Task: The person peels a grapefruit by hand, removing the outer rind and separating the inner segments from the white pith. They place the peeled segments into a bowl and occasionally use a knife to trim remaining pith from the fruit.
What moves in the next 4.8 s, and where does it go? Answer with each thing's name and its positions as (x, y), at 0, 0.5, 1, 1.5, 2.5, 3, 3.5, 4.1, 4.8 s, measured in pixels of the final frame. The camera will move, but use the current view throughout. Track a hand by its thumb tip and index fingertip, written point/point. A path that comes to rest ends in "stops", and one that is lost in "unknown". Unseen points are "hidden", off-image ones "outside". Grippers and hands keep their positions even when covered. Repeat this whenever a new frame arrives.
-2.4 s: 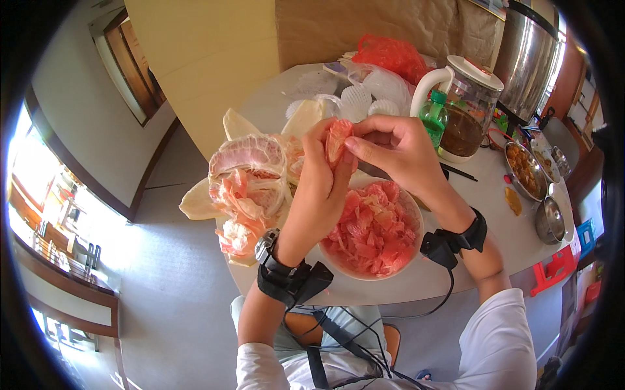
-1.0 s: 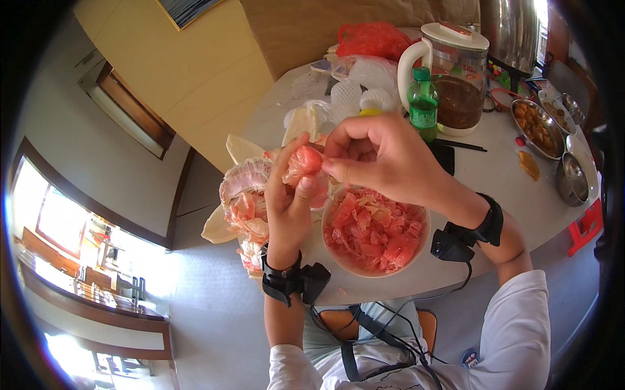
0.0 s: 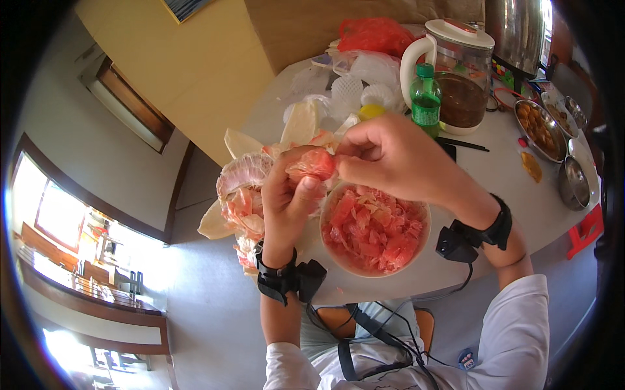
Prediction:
pink grapefruit segment: (312, 168) (332, 179) (317, 171) (305, 166) (247, 183) (295, 193) (312, 175) (317, 156) (313, 157)
left hand: (316, 174)/(314, 149) (337, 189)/(336, 164) (300, 165)/(311, 149) (297, 161)/(308, 147) (212, 166)/(240, 153) (261, 167)/(302, 167) (274, 158)/(307, 129) (315, 161)/(313, 129) (300, 162)/(305, 133)
right hand: (345, 168)/(347, 169) (359, 182)/(363, 186) (346, 179)/(350, 189) (322, 163)/(335, 184) (321, 195)/(329, 207) (334, 132)/(340, 129) (342, 134)/(346, 136) (331, 160)/(342, 164) (327, 156)/(328, 152)

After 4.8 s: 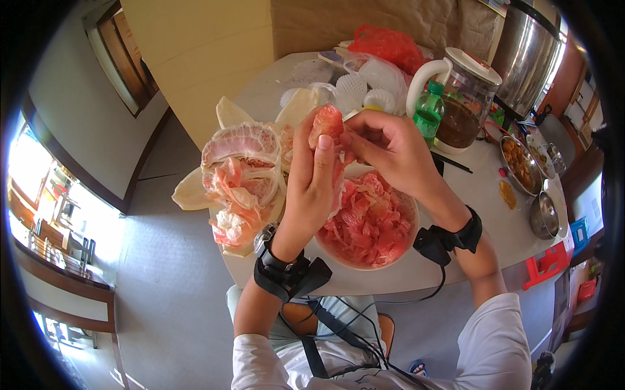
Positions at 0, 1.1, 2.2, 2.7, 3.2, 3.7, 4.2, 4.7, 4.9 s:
pink grapefruit segment: (330, 136) (326, 161) (330, 171) (346, 176) (338, 185) (315, 166) (318, 164) (315, 163) (320, 166)
chunk of pink grapefruit pulp: hidden hidden hidden hidden (370, 142) (386, 142) (369, 190) hidden hidden
left hand: (322, 136)/(328, 111) (301, 129)/(329, 125) (305, 133)/(335, 120) (347, 159)/(335, 125) (364, 177)/(351, 162) (329, 144)/(326, 129) (331, 141)/(324, 128) (328, 142)/(322, 130) (335, 146)/(330, 132)
right hand: (344, 138)/(342, 137) (345, 145)/(346, 154) (340, 145)/(331, 135) (369, 120)/(349, 137) (367, 156)/(359, 145) (382, 151)/(378, 141) (361, 203)/(349, 188) (357, 211)/(340, 212) (375, 208)/(361, 203)

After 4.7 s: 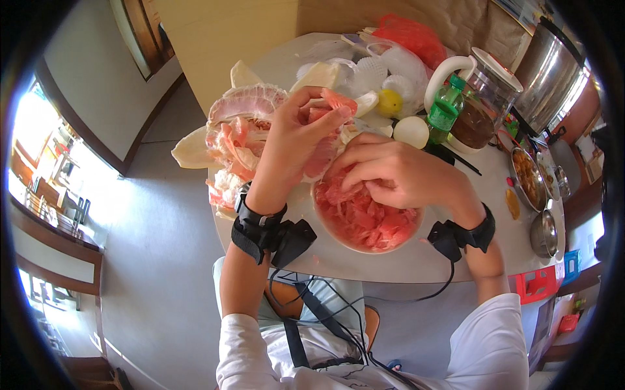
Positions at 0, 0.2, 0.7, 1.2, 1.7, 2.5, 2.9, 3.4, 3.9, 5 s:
pink grapefruit segment: (327, 132) (331, 135) (345, 152) (343, 160) (332, 161) (339, 160) (338, 169) (339, 164) (345, 156) (342, 168)
left hand: (344, 111)/(338, 100) (351, 116)/(347, 103) (367, 134)/(362, 129) (370, 145)/(365, 138) (355, 141)/(356, 135) (358, 137)/(366, 131) (357, 145)/(363, 140) (361, 140)/(366, 133) (366, 124)/(363, 117) (365, 142)/(358, 129)
right hand: (365, 188)/(347, 185) (384, 188)/(369, 180) (377, 136)/(365, 121) (379, 128)/(375, 127) (382, 118)/(384, 121) (389, 146)/(370, 112) (389, 141)/(380, 134) (405, 177)/(405, 172) (380, 141)/(371, 125) (400, 170)/(392, 155)

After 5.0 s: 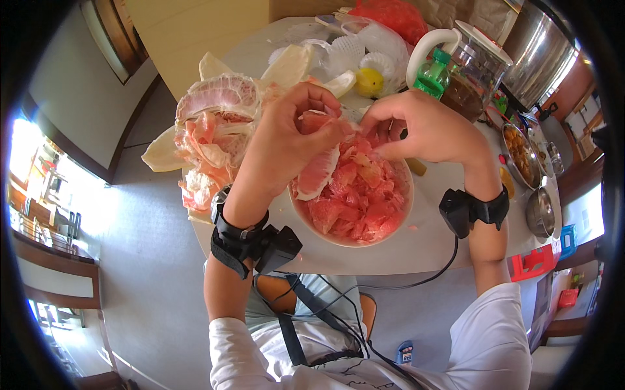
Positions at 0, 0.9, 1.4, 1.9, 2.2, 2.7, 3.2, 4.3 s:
pink grapefruit segment: (317, 156) (307, 140) (319, 145) (319, 151) (321, 145) (317, 148) (330, 155) (341, 101)
left hand: (342, 126)/(333, 112) (325, 97)/(325, 104) (300, 75)/(330, 105) (329, 87)/(328, 97) (322, 92)/(323, 95) (312, 86)/(328, 97) (312, 86)/(323, 78) (351, 113)/(330, 72)
right hand: (383, 153)/(374, 138) (393, 127)/(391, 124) (356, 124)/(349, 117) (352, 141)/(345, 130) (389, 113)/(381, 105) (367, 142)/(373, 133) (329, 141)/(341, 134) (366, 99)/(362, 106)

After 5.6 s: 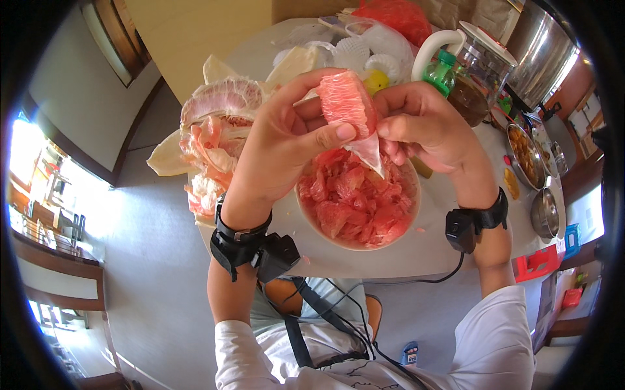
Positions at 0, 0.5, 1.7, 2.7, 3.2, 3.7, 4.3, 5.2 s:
pink grapefruit segment: (350, 112) (315, 111) (335, 127) (334, 113) (322, 104) (318, 95) (314, 100) (325, 111)
left hand: (351, 127)/(343, 76) (350, 123)/(326, 82) (357, 131)/(350, 110) (357, 121)/(334, 106) (336, 108)/(328, 87) (303, 98)/(314, 79) (293, 108)/(310, 82) (310, 119)/(334, 97)
right hand: (381, 127)/(374, 134) (374, 102)/(374, 93) (376, 117)/(377, 103) (390, 95)/(396, 84) (369, 92)/(381, 99) (374, 87)/(367, 109) (379, 83)/(378, 78) (383, 87)/(366, 85)

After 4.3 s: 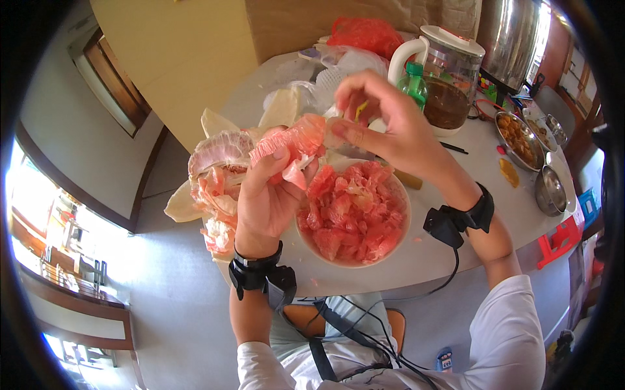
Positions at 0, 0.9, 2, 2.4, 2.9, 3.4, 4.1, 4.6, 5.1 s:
pink grapefruit segment: (292, 144) (302, 153) (301, 143) (297, 143) (306, 147) (305, 153) (326, 150) (304, 157) (306, 155)
left hand: (275, 155)/(287, 128) (291, 161)/(311, 136) (287, 144)/(299, 135) (281, 144)/(294, 135) (288, 150)/(296, 135) (327, 163)/(322, 135) (320, 151)/(323, 135) (292, 138)/(300, 136) (293, 135)/(300, 141)
right hand: (338, 121)/(339, 115) (343, 123)/(331, 123) (344, 168)/(349, 161) (381, 142)/(379, 131) (349, 297)/(365, 301) (329, 132)/(331, 131) (339, 130)/(336, 126) (347, 133)/(339, 126) (353, 169)/(346, 163)

